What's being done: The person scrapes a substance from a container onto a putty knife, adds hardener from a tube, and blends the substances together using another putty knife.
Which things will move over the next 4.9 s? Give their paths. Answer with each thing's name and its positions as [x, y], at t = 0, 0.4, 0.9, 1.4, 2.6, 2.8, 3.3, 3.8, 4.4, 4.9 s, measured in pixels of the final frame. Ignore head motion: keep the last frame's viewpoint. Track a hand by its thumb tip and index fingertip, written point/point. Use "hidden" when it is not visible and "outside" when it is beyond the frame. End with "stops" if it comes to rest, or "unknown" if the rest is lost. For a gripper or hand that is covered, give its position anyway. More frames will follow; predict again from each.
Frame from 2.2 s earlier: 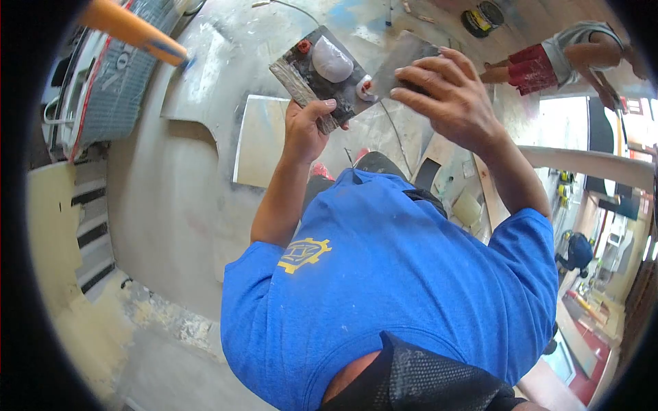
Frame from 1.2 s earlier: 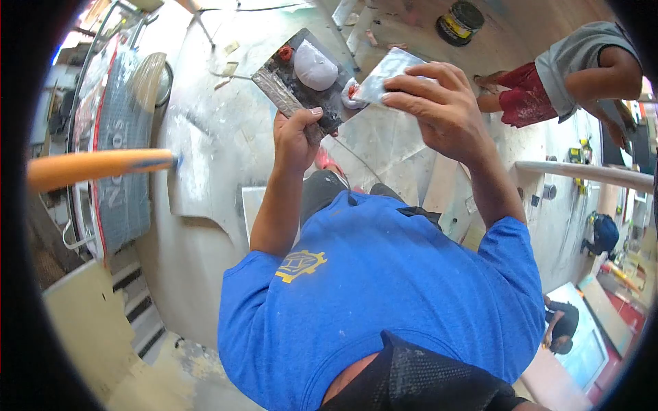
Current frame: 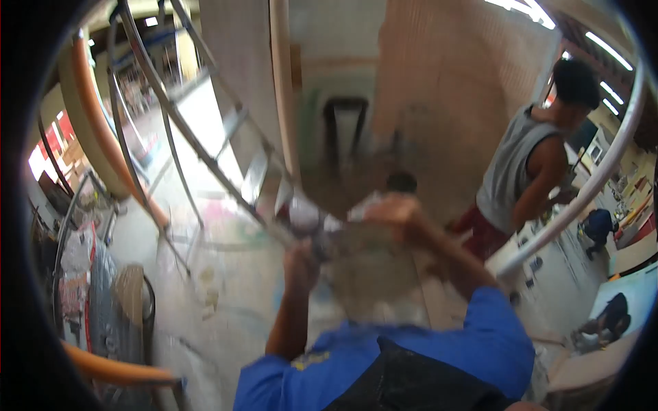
wide putty knife loaded with filler: [305, 219] [295, 238] [298, 258] [297, 259] [283, 250] [307, 231] [382, 196] [392, 182] [365, 173] [349, 178]
metal mixing putty knife: [368, 208] [345, 229] [345, 247] [344, 266] [333, 249] [359, 220] [415, 175] [422, 171] [408, 179] [375, 169]
left hand: [306, 245]/[312, 228] [303, 256]/[302, 244] [306, 274]/[305, 262] [293, 277]/[298, 264] [285, 268]/[283, 252] [311, 246]/[310, 234] [383, 204]/[382, 202] [392, 191]/[393, 190] [365, 182]/[367, 179] [351, 187]/[352, 180]
right hand: [384, 222]/[370, 217] [359, 246]/[344, 242] [358, 259]/[344, 254] [357, 275]/[341, 265] [339, 253]/[329, 246] [375, 224]/[362, 219] [427, 181]/[420, 177] [435, 178]/[427, 173] [419, 187]/[408, 178] [386, 177]/[378, 173]

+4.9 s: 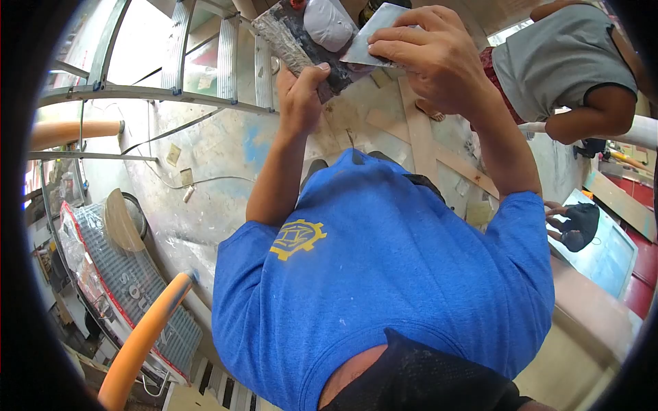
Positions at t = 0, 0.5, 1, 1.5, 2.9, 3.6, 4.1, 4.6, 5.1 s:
wide putty knife loaded with filler: [314, 43] [262, 49] [274, 52] [305, 41] outside outside outside outside outside
metal mixing putty knife: [379, 37] [395, 39] [365, 33] [369, 26] outside [474, 8] outside [486, 10] [483, 7]
left hand: [319, 65]/[319, 46] [265, 67]/[267, 53] [281, 72]/[288, 58] [318, 57]/[322, 41] [430, 10]/[424, 1] [437, 2]/outside [454, 8]/[449, 1] [447, 14]/[439, 3] [448, 5]/outside
right hand: [404, 57]/[386, 50] [397, 52]/[389, 33] [402, 52]/[372, 40] [397, 42]/[378, 31] [491, 2]/outside [481, 17]/[474, 3] [501, 7]/outside [499, 20]/[491, 14] [496, 18]/[490, 6]

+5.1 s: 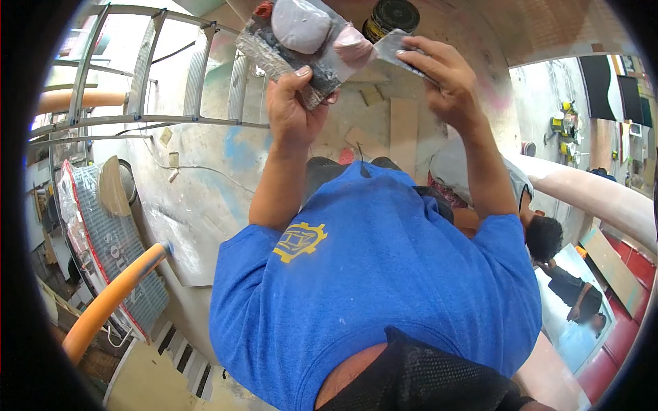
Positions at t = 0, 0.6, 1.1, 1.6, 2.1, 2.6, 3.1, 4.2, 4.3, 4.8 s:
wide putty knife loaded with filler: [304, 46] [303, 49] [285, 43] [304, 49] [306, 46] [321, 39] [300, 40] [147, 14] [132, 23] [103, 85]
metal mixing putty knife: [401, 51] [419, 62] [379, 62] [395, 40] [392, 22] [402, 50] [401, 32] outside outside [128, 5]
left hand: [300, 71]/[304, 49] [288, 72]/[304, 55] [289, 70]/[291, 44] [317, 71]/[321, 54] [313, 62]/[317, 43] [324, 62]/[323, 38] [311, 59]/[308, 37] [148, 24]/[150, 14] [135, 32]/[136, 23] [112, 86]/[111, 76]
right hand: [430, 68]/[410, 49] [431, 70]/[426, 45] [407, 85]/[387, 66] [411, 75]/[390, 57] [417, 50]/[396, 34] [416, 64]/[403, 47] [430, 54]/[411, 39] outside outside outside/[129, 9]

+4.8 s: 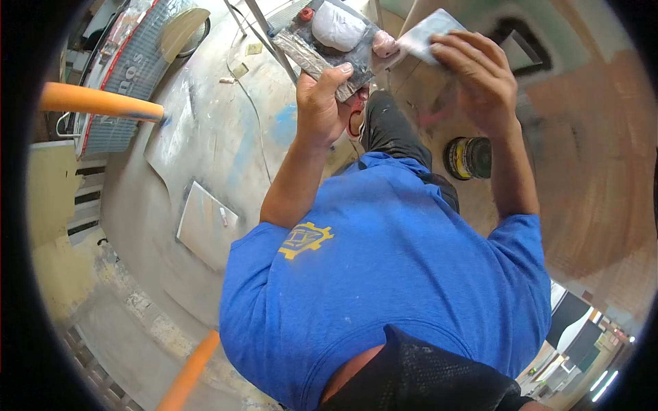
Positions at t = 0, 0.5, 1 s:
wide putty knife loaded with filler: [333, 45] [305, 15] outside
metal mixing putty knife: [432, 37] outside [382, 12]
left hand: [342, 66]/[344, 48] [308, 32]/[306, 18] [313, 2]/outside
right hand: [453, 66]/[433, 50] [392, 11]/outside [393, 20]/[380, 8]

